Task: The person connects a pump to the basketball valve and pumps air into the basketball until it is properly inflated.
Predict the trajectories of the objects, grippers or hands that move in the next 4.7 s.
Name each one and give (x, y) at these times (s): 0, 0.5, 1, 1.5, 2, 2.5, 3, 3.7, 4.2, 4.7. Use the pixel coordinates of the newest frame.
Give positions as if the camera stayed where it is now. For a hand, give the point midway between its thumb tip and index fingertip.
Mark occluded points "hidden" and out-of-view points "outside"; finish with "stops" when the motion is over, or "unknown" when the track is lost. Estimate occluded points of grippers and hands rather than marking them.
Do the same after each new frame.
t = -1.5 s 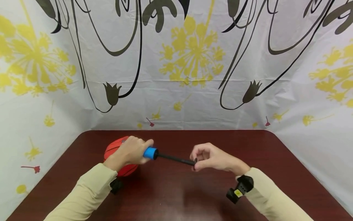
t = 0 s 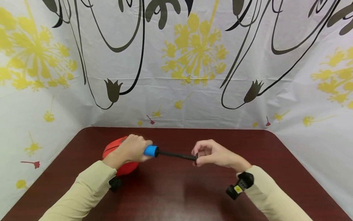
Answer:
small red basketball: (121, 156) (130, 149) (127, 149) (125, 153) (130, 152) (130, 150) (125, 148) (121, 152) (127, 149) (122, 150)
blue hand pump with black plunger: (144, 150) (155, 152) (157, 151) (148, 151) (154, 154) (155, 154) (153, 152) (150, 152) (158, 154) (155, 153)
left hand: (154, 154) (161, 155) (163, 154) (157, 155) (160, 157) (160, 158) (160, 156) (160, 156) (166, 157) (162, 157)
right hand: (195, 161) (180, 161) (194, 162) (198, 165) (180, 163) (181, 165) (202, 170) (202, 165) (193, 163) (181, 160)

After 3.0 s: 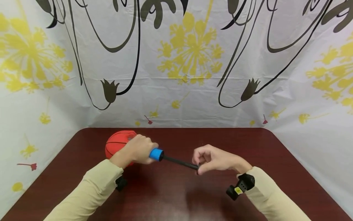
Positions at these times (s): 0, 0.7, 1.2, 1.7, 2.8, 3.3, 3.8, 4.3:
small red basketball: (122, 149) (118, 152) (124, 149) (119, 150) (111, 154) (121, 152) (115, 148) (112, 150)
right hand: (199, 169) (199, 164) (190, 162) (178, 159) (197, 167) (178, 163) (182, 160) (195, 165)

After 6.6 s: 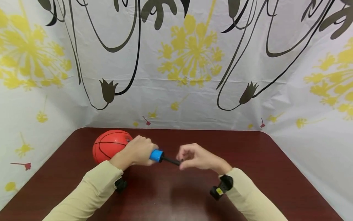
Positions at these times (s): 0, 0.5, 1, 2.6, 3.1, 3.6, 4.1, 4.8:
small red basketball: (113, 149) (111, 150) (121, 151) (114, 151) (123, 155) (117, 151) (112, 154) (121, 156)
blue hand pump with black plunger: (149, 153) (145, 152) (155, 156) (147, 155) (156, 159) (153, 155) (147, 157) (152, 158)
left hand: (156, 158) (153, 157) (160, 160) (157, 160) (162, 163) (159, 161) (157, 163) (161, 164)
right hand: (184, 165) (195, 166) (184, 165) (202, 168) (185, 165) (181, 163) (201, 168) (206, 171)

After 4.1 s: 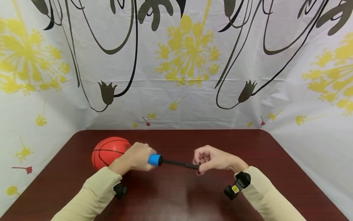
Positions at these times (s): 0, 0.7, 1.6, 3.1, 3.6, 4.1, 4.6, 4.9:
small red basketball: (111, 156) (121, 157) (114, 152) (116, 149) (120, 151) (116, 150) (118, 152) (118, 152)
blue hand pump with black plunger: (147, 158) (152, 158) (151, 155) (149, 155) (154, 157) (153, 152) (151, 155) (154, 155)
right hand: (200, 167) (205, 170) (199, 168) (198, 167) (180, 164) (185, 162) (199, 167) (184, 164)

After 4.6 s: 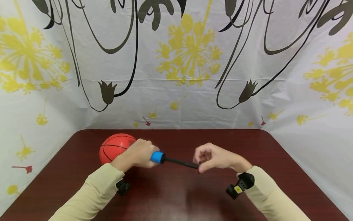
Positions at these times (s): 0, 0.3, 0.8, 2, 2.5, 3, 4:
small red basketball: (119, 152) (118, 152) (114, 152) (123, 151) (125, 153) (130, 149) (142, 135)
blue hand pump with black plunger: (151, 155) (154, 155) (146, 155) (159, 159) (161, 164) (161, 159) (171, 151)
left hand: (159, 160) (161, 161) (156, 161) (166, 164) (165, 167) (172, 162) (146, 134)
right hand: (199, 167) (184, 164) (198, 168) (181, 159) (170, 171) (173, 164) (181, 158)

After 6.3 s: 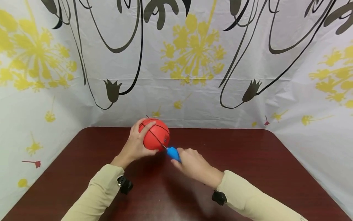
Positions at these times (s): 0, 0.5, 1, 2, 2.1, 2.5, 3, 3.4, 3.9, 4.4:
small red basketball: (152, 135) (150, 137) (160, 142) (159, 146) (159, 146) (162, 147) (165, 145) stops
blue hand pump with black plunger: (181, 163) (203, 164) (200, 159) (198, 163) stops
right hand: (179, 163) (196, 157) (198, 151) (196, 156) (196, 157) (197, 158) (198, 156) (200, 154) (203, 153) (204, 153)

